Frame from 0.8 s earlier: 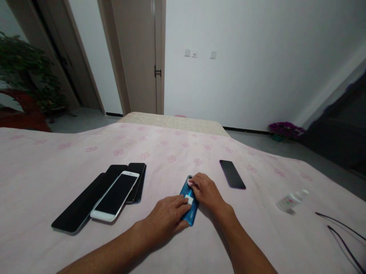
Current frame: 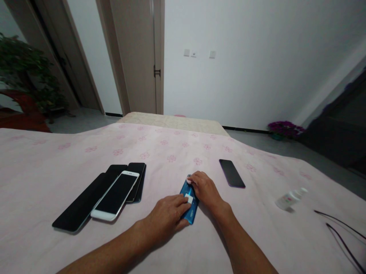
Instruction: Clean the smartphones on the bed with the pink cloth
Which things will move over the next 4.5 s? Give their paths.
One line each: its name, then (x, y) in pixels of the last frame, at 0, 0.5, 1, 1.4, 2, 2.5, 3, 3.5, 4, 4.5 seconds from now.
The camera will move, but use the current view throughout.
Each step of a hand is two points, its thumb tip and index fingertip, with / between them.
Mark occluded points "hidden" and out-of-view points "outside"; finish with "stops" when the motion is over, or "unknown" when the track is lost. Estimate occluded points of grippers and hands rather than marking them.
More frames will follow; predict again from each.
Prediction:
blue smartphone: (189, 199) (188, 200) (189, 199) (189, 199) (190, 199) (188, 195) (187, 188) (187, 190) (182, 188) (181, 188)
small pink cloth: (189, 181) (189, 182) (191, 186) (192, 189) (199, 186) (192, 185) (194, 190) (196, 199) (195, 191) (195, 189)
left hand: (189, 222)/(192, 208) (189, 222)/(192, 208) (189, 222)/(193, 209) (189, 221)/(193, 210) (189, 222)/(192, 208) (191, 215)/(193, 206) (191, 205)/(191, 199) (182, 191)/(199, 188) (172, 191)/(185, 177) (177, 196)/(177, 178)
right hand: (192, 182)/(187, 183) (193, 183)/(188, 185) (195, 186)/(189, 188) (197, 191)/(191, 191) (203, 189)/(198, 190) (196, 185)/(192, 185) (198, 190)/(194, 192) (200, 201)/(195, 202) (198, 192)/(193, 192) (200, 191)/(194, 192)

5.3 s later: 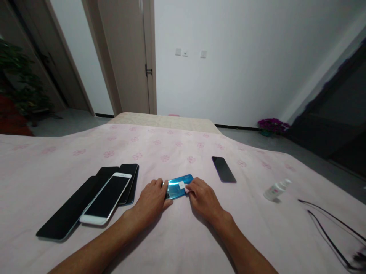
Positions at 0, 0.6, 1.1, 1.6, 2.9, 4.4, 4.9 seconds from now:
blue smartphone: (177, 187) (178, 187) (177, 183) (176, 185) (178, 188) (163, 185) (163, 184)
small pink cloth: (187, 190) (178, 195) (181, 184) (183, 182) (199, 175) (173, 182) (177, 178)
left hand: (168, 200)/(169, 185) (166, 198)/(169, 189) (170, 192)/(169, 190) (168, 191)/(168, 192) (169, 196)/(169, 195) (168, 183)/(166, 186) (167, 184)/(166, 186)
right hand: (193, 190)/(187, 191) (182, 198)/(177, 200) (187, 189)/(178, 185) (188, 185)/(181, 181) (196, 176)/(195, 173) (183, 183)/(171, 175) (185, 181)/(173, 173)

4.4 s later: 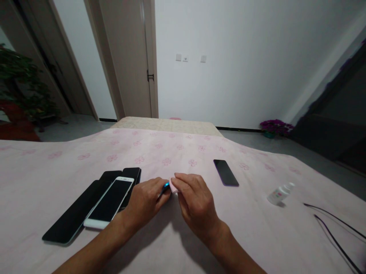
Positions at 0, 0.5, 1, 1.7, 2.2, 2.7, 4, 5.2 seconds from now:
blue smartphone: (164, 189) (164, 189) (168, 184) (172, 187) (177, 192) stops
small pink cloth: (173, 186) (177, 183) (187, 177) (187, 181) (170, 194) (181, 187) (199, 183) (188, 183)
left hand: (169, 187)/(167, 190) (169, 188)/(167, 190) (167, 187)/(166, 189) (170, 191)/(173, 187) (171, 195)/(172, 193) stops
right hand: (184, 187)/(172, 179) (186, 185)/(174, 178) (184, 177)/(180, 173) (186, 184)/(182, 180) (175, 193)/(170, 189) (188, 188)/(180, 182) (196, 181)/(194, 185) (194, 187)/(187, 178)

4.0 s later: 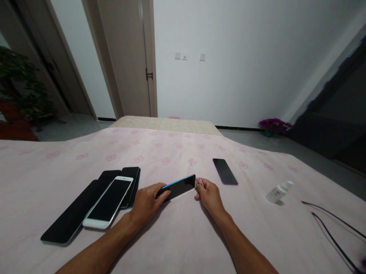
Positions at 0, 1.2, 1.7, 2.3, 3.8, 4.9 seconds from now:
blue smartphone: (176, 189) (176, 189) (176, 188) (176, 193) (181, 199) (183, 198)
small pink cloth: (199, 182) (188, 182) (192, 180) (194, 182) (185, 185) (184, 185)
left hand: (168, 191)/(169, 191) (169, 192)/(169, 191) (169, 193)/(169, 192) (173, 198)/(174, 196) (176, 220)/(180, 198) (177, 222)/(182, 196)
right hand: (196, 180)/(193, 184) (193, 186)/(187, 177) (197, 183)/(190, 174) (198, 184)/(191, 173) (190, 186)/(184, 184) (188, 184)/(182, 184)

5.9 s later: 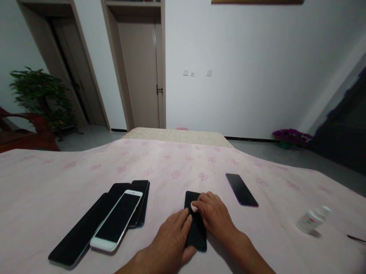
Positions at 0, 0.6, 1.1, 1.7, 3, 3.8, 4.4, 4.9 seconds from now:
small pink cloth: (194, 207) (201, 201) (202, 202) (197, 207) (195, 207) (191, 214) (197, 221) (195, 222)
left hand: (191, 249)/(193, 216) (193, 249)/(192, 217) (192, 247)/(193, 220) (192, 244)/(195, 228) (194, 244)/(195, 241) (193, 246)/(195, 243) (194, 245)/(194, 242) (193, 240)/(189, 244)
right hand: (198, 205)/(192, 205) (205, 204)/(198, 201) (207, 204)/(199, 201) (202, 208)/(195, 206) (200, 209)/(192, 206) (197, 216)/(190, 214) (204, 220)/(197, 221) (202, 222)/(194, 223)

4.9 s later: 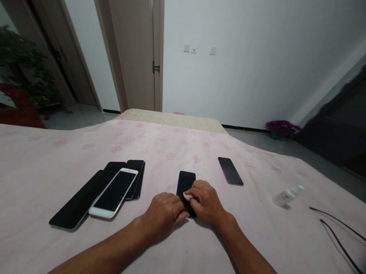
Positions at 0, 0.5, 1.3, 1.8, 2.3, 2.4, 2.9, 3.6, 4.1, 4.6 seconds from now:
blue smartphone: (186, 193) (184, 193) (185, 185) (185, 188) (185, 194) stops
small pink cloth: (188, 196) (186, 203) (207, 180) (201, 180) (195, 180) (194, 177) (189, 173) (183, 180) (183, 183) (183, 186)
left hand: (185, 209)/(181, 213) (174, 178)/(186, 173) (171, 188)/(178, 175) (184, 202)/(181, 186) (179, 214)/(184, 196) stops
right hand: (194, 196)/(186, 196) (192, 203)/(185, 205) (208, 180)/(204, 178) (202, 180)/(197, 178) (196, 182)/(193, 182) (196, 179)/(192, 179) (191, 175)/(188, 175) (187, 180)/(183, 180) (188, 182)/(183, 184) (190, 185)/(182, 186)

